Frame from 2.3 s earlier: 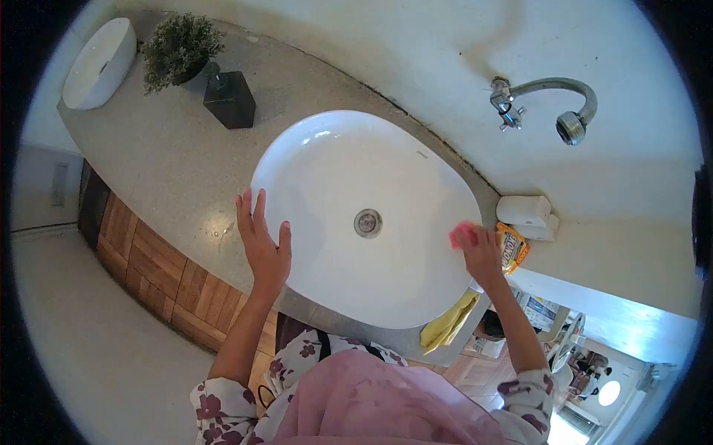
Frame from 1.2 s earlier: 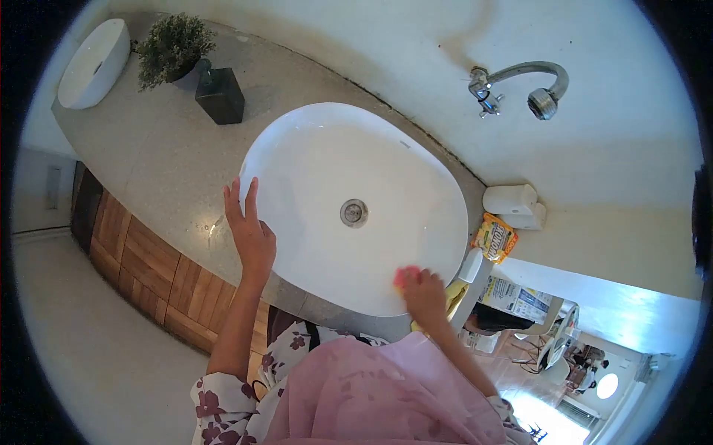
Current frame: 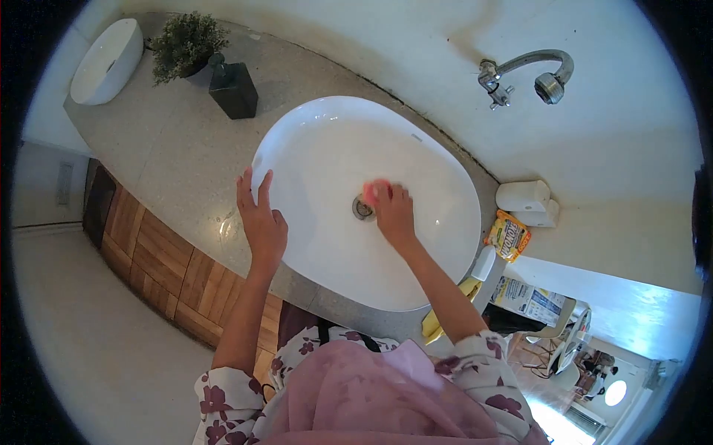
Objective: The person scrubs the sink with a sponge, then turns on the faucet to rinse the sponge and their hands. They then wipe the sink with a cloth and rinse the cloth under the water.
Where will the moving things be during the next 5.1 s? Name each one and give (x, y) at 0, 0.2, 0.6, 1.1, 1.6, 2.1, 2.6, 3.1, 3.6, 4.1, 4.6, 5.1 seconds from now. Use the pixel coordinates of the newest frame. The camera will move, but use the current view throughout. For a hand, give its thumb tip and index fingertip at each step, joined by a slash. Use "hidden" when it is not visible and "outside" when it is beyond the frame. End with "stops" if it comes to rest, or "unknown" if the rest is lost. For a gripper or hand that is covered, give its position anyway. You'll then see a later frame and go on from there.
pink and yellow scrub brush: (378, 194) (392, 259) (331, 179) (425, 210) (310, 200) (383, 284) (317, 164) (433, 245) (310, 223) (449, 254) (464, 188) (445, 158)
right hand: (377, 203)/(377, 185) (395, 267)/(392, 251) (335, 188)/(326, 174) (429, 219)/(423, 204) (311, 207)/(311, 190) (383, 294)/(376, 277) (319, 174)/(316, 158) (433, 255)/(431, 238) (305, 234)/(310, 216) (449, 262)/(448, 251) (465, 202)/(460, 183) (443, 169)/(445, 151)

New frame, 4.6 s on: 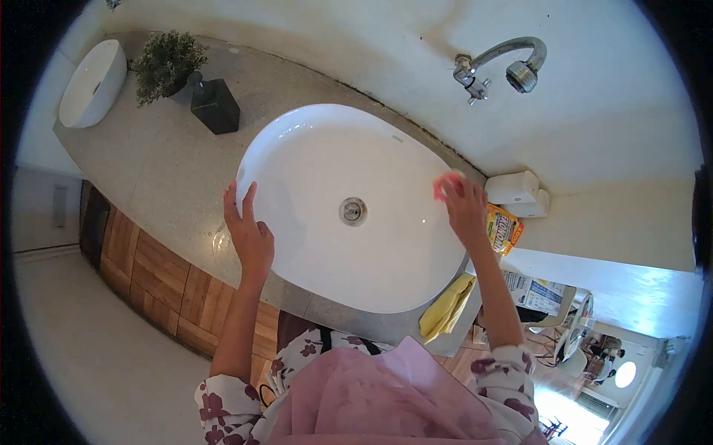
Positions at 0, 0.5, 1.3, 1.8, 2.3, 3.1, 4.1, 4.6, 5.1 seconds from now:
pink and yellow scrub brush: (449, 186) (427, 157) (315, 272) (261, 225) (355, 282) (384, 176) (405, 209) (322, 273) (423, 185)
left hand: (254, 224)/(254, 183) (253, 225)/(250, 182) (242, 217)/(223, 190) (228, 224)/(216, 196) (230, 219)/(221, 194) (251, 227)/(233, 186) stops
right hand: (451, 199)/(444, 181) (426, 168)/(427, 150) (321, 284)/(312, 265) (266, 240)/(258, 211) (360, 294)/(349, 272) (388, 184)/(380, 173) (410, 215)/(409, 202) (330, 284)/(327, 261) (428, 194)/(419, 183)

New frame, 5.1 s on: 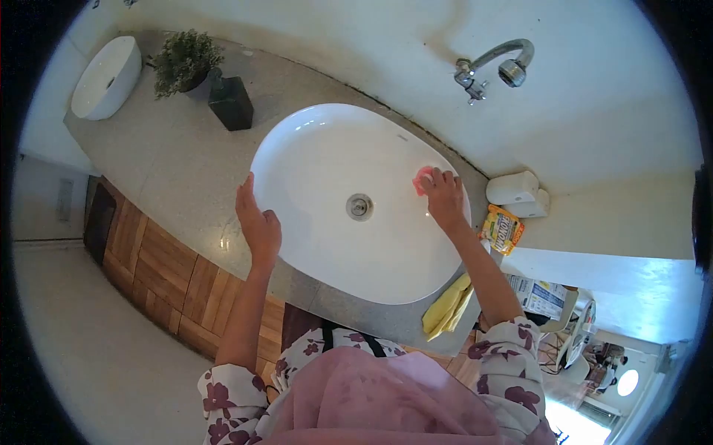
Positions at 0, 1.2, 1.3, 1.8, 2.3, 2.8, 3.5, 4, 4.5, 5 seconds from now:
pink and yellow scrub brush: (427, 181) (412, 260) (384, 274) (291, 218) (344, 267) (405, 272) (361, 263) (327, 186) (412, 226) (349, 272)
right hand: (431, 190)/(423, 179) (412, 268)/(412, 252) (384, 283)/(384, 265) (294, 229)/(292, 209) (347, 277)/(338, 261) (409, 282)/(406, 269) (366, 272)/(364, 255) (328, 198)/(331, 181) (415, 235)/(411, 218) (355, 283)/(347, 259)

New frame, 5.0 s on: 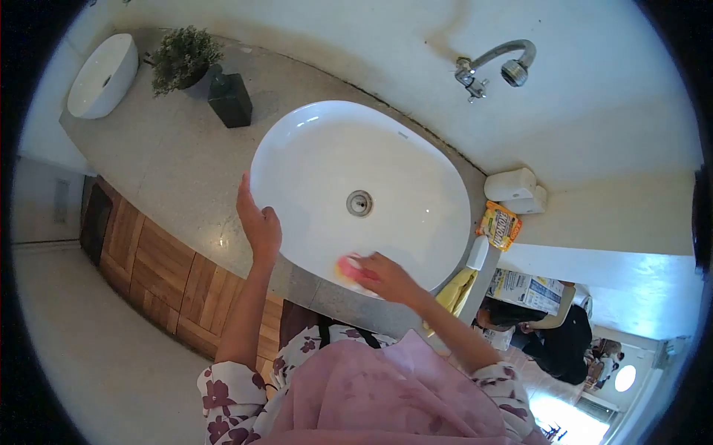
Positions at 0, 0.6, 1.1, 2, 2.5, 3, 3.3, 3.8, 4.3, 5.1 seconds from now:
pink and yellow scrub brush: (351, 269) (425, 268) (409, 151) (352, 244) (302, 110) (364, 269) (377, 249) (382, 155) (337, 209) (384, 170)
left hand: (265, 211)/(247, 172) (263, 211)/(244, 174) (261, 212)/(244, 174) (257, 199)/(247, 176) (259, 195)/(246, 176) (264, 197)/(238, 177) (262, 207)/(244, 176) stops
right hand: (357, 279)/(349, 256) (437, 274)/(429, 261) (417, 160)/(407, 144) (357, 252)/(347, 236) (299, 119)/(313, 99) (367, 277)/(358, 259) (375, 258)/(369, 243) (388, 164)/(376, 150) (337, 218)/(336, 199) (388, 180)/(386, 161)

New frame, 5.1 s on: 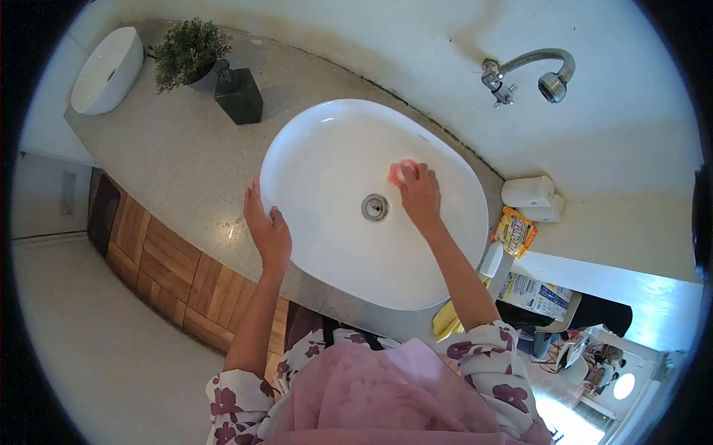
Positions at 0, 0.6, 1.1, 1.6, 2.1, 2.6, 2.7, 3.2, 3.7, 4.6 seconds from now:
pink and yellow scrub brush: (402, 174) (422, 230) (354, 149) (382, 117) (349, 271) (300, 202) (314, 167) (394, 270) (347, 248) (306, 228)
left hand: (273, 209)/(256, 179) (272, 211)/(255, 179) (274, 211)/(257, 179) (273, 211)/(255, 180) (260, 200)/(256, 183) (276, 203)/(256, 181) (276, 209)/(256, 180) (274, 210)/(256, 180) stops
right hand: (406, 184)/(404, 165) (420, 238)/(422, 223) (358, 161)/(360, 145) (375, 125)/(391, 109) (353, 282)/(346, 259) (304, 216)/(301, 192) (320, 180)/(315, 161) (393, 279)/(394, 260) (350, 259)/(348, 237) (310, 242)/(306, 217)

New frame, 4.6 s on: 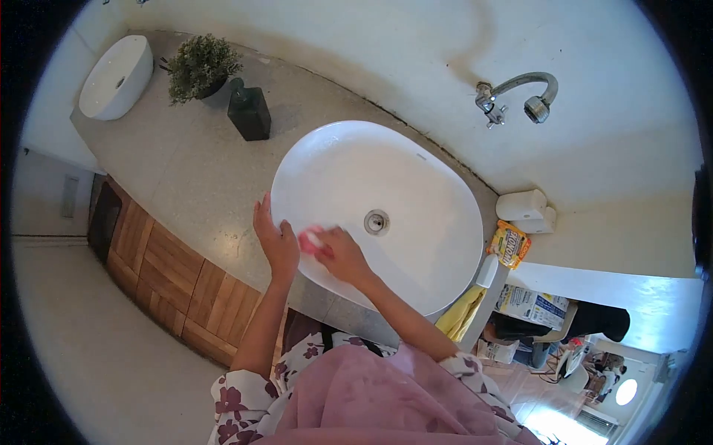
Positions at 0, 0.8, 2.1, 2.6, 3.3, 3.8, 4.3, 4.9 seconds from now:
pink and yellow scrub brush: (313, 240) (300, 203) (408, 269) (381, 246) (372, 215) (370, 204) (367, 198) (367, 213)
left hand: (282, 225)/(267, 196) (282, 225)/(269, 195) (282, 225)/(267, 195) (345, 230)/(337, 200) (373, 201)/(370, 187) (370, 186)/(364, 171) (367, 181)/(361, 167) (368, 199)/(359, 178)
right hand: (317, 253)/(313, 230) (305, 217)/(305, 198) (408, 277)/(412, 262) (394, 244)/(384, 230) (510, 115)/(499, 112) (496, 117)/(497, 112) (497, 117)/(503, 109) (419, 169)/(410, 177)

